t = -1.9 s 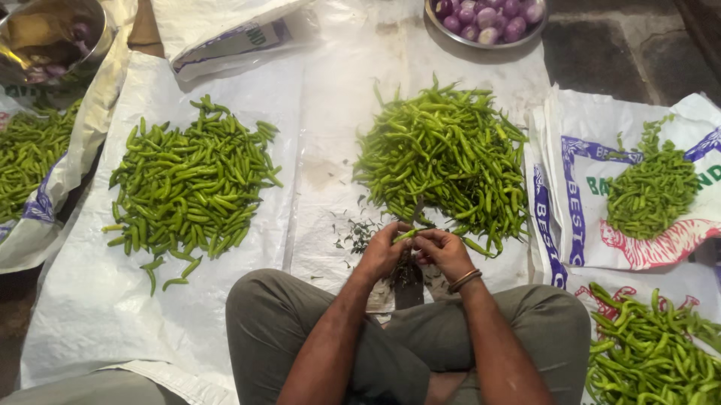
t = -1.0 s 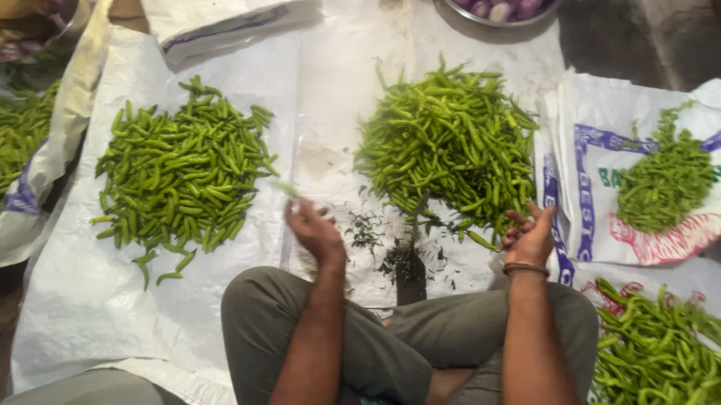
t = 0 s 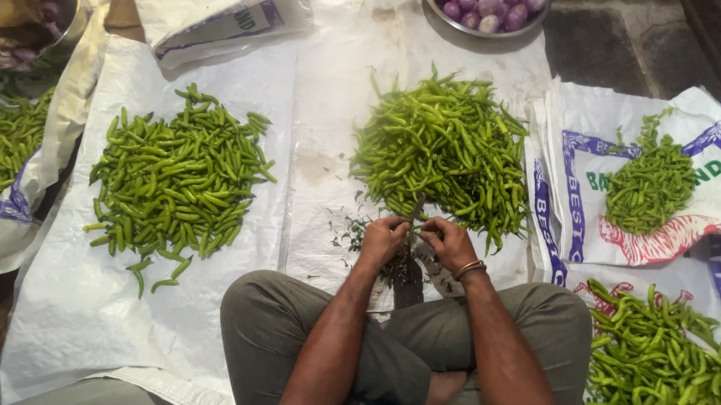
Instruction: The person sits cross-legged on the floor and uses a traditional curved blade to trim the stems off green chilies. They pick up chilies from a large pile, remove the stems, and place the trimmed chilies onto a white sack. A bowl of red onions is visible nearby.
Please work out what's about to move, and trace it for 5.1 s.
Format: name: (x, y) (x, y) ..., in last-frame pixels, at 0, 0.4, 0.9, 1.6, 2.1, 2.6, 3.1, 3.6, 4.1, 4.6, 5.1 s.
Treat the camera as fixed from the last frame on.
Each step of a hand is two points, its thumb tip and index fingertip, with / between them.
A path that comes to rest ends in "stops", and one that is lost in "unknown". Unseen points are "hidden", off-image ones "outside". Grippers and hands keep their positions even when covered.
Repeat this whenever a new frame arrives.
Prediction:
green chili: (418, 230) (434, 231) (411, 241) hidden hidden hidden hidden hidden hidden hidden hidden
green chili: hidden hidden hidden hidden (452, 236) (433, 235) (432, 237) (412, 243) hidden hidden hidden
green chili: hidden hidden hidden hidden hidden hidden hidden hidden hidden (497, 208) (423, 233)
left hand: (408, 223)/(407, 221) (401, 249)/(397, 248) (415, 245)/(414, 236) (351, 196)/(351, 197) (387, 215)/(388, 218) (410, 229)/(412, 228) (409, 233)/(409, 235) (419, 247)/(417, 237) (319, 211)/(315, 214) (356, 204)/(356, 206) (398, 223)/(397, 224)
right hand: (423, 233)/(424, 226) (430, 233)/(432, 237) (431, 241)/(428, 237) (445, 216)/(444, 213) (466, 244)/(467, 245) (447, 244)/(449, 239) (447, 243)/(448, 243) (429, 246)/(426, 246) (499, 218)/(496, 215) (491, 209)/(495, 200) (429, 234)/(428, 232)

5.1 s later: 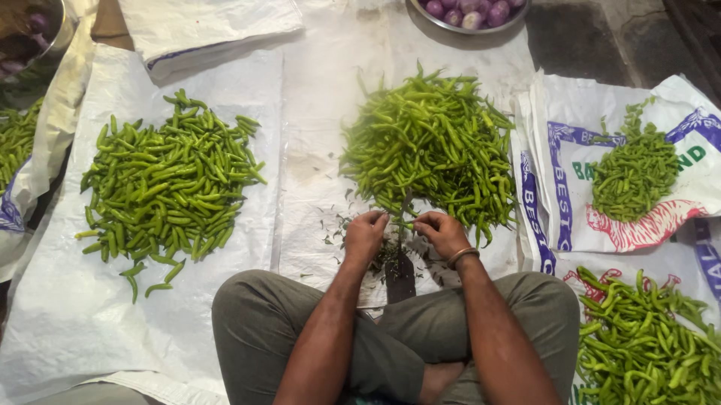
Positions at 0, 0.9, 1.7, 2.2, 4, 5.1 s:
green chili: (410, 225) (395, 231) hidden hidden hidden hidden
left hand: (386, 216)/(385, 217) (400, 235)/(401, 227) (346, 199)/(347, 198) (394, 220)/(392, 218) (386, 205)/(379, 202) (389, 207)/(389, 211)
right hand: (416, 226)/(416, 224) (415, 230)/(412, 230) (450, 249)/(448, 245) (422, 233)/(419, 230) (460, 238)/(449, 235) (462, 204)/(456, 197)

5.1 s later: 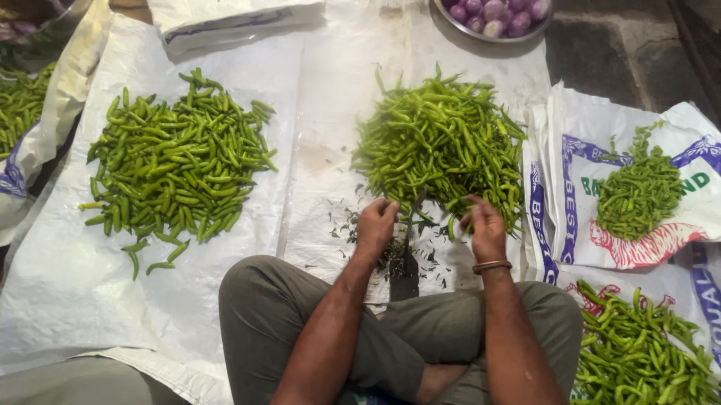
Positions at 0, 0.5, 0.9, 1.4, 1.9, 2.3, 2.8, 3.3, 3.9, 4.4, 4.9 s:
green chili: (464, 202) (419, 219) (425, 227) (401, 231) hidden hidden hidden hidden hidden hidden hidden
green chili: hidden hidden hidden hidden hidden hidden (435, 222) (439, 226) (407, 226) hidden hidden
left hand: (397, 204)/(396, 208) (402, 213)/(402, 210) (399, 229)/(391, 232) (407, 236)/(407, 226) (324, 185)/(313, 180) (384, 203)/(385, 201) (400, 216)/(400, 215) (402, 232)/(400, 230) (409, 232)/(408, 227) (357, 195)/(351, 191) (388, 209)/(388, 211)
right hand: (471, 207)/(464, 200) (423, 222)/(423, 220) (427, 230)/(428, 228) (423, 231)/(419, 228) (500, 203)/(492, 205) (461, 216)/(465, 225) (427, 225)/(427, 221) (429, 229)/(424, 222) (419, 234)/(419, 230) (468, 231)/(470, 227) (432, 243)/(435, 241)

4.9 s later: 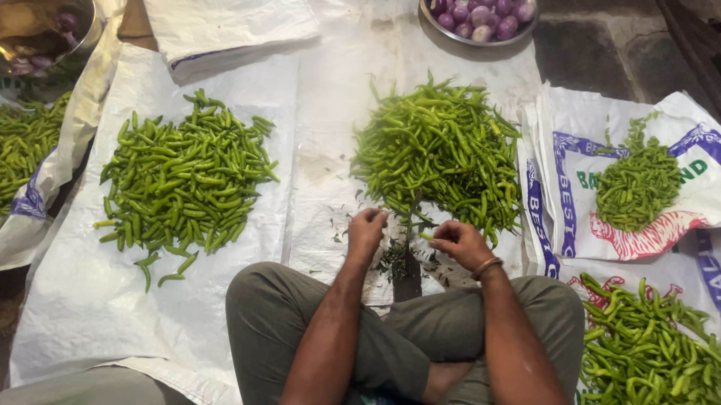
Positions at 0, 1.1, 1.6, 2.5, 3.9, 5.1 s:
green chili: (428, 237) (407, 232) (403, 231) hidden hidden hidden
green chili: hidden hidden hidden (441, 228) (421, 222) (418, 233)
left hand: (386, 213)/(386, 216) (411, 239)/(409, 229) (402, 232)/(403, 228) (385, 214)/(385, 215) (392, 227)/(387, 222) (417, 232)/(416, 229)
right hand: (431, 244)/(434, 242) (426, 232)/(421, 228) (416, 229)/(417, 228) (448, 234)/(450, 233) (426, 225)/(424, 221) (419, 242)/(416, 242)

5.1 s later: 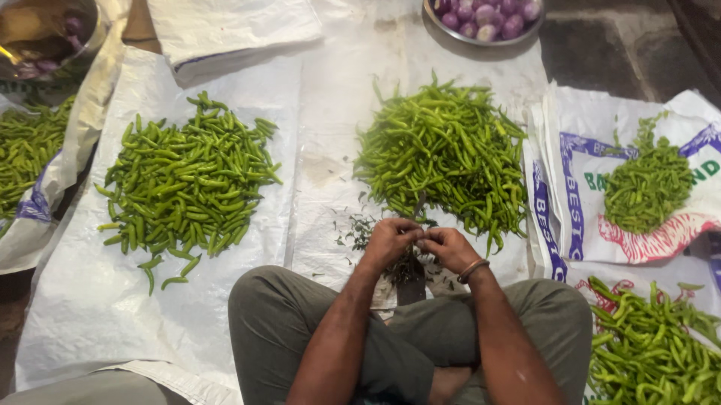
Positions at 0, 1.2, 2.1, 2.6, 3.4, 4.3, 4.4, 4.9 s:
green chili: hidden hidden hidden (421, 234) (423, 235) (429, 232) (462, 224) hidden
left hand: (418, 232)/(418, 229) (392, 231)/(388, 226) (390, 218)/(387, 215) (393, 213)/(390, 210) (420, 238)/(418, 240) (428, 235)/(431, 237) (422, 233)/(426, 232) (395, 228)/(393, 221)
right hand: (421, 241)/(418, 241) (422, 226)/(422, 223) (553, 203)/(537, 200) (419, 233)/(422, 232) (427, 233)/(426, 228) (440, 230)/(434, 230) (470, 219)/(464, 219) (478, 215)/(483, 205)

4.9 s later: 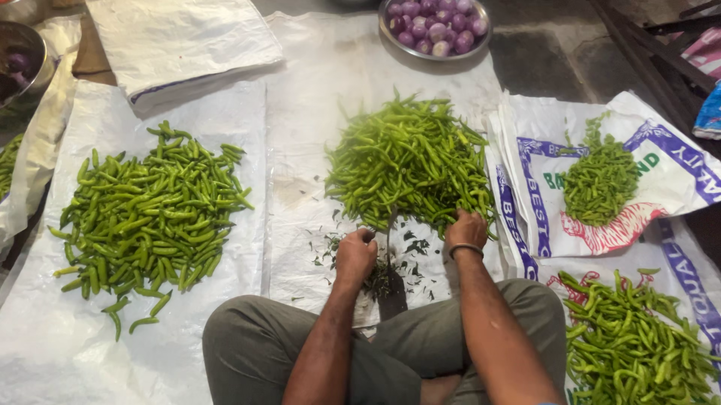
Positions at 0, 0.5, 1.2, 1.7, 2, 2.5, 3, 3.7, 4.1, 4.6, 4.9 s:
green chili: hidden hidden (432, 223) (407, 241) (403, 232) (405, 245) (391, 244) (382, 238) (382, 237) hidden hidden
left hand: (374, 242)/(372, 235) (365, 238)/(367, 235) (380, 235)/(381, 232) (381, 237)/(381, 235) (380, 232)/(381, 232) (389, 253)/(391, 243) (392, 250)/(393, 245) (386, 242)/(387, 243) (387, 242)/(386, 243) (301, 219)/(305, 219) (344, 214)/(349, 216)
right hand: (454, 224)/(458, 214) (465, 238)/(468, 229) (428, 231)/(427, 233) (407, 239)/(406, 239) (402, 233)/(402, 231) (407, 249)/(404, 236) (403, 246)/(399, 242) (400, 244)/(396, 238) (399, 243)/(397, 245) (427, 243)/(425, 241) (447, 211)/(449, 215)

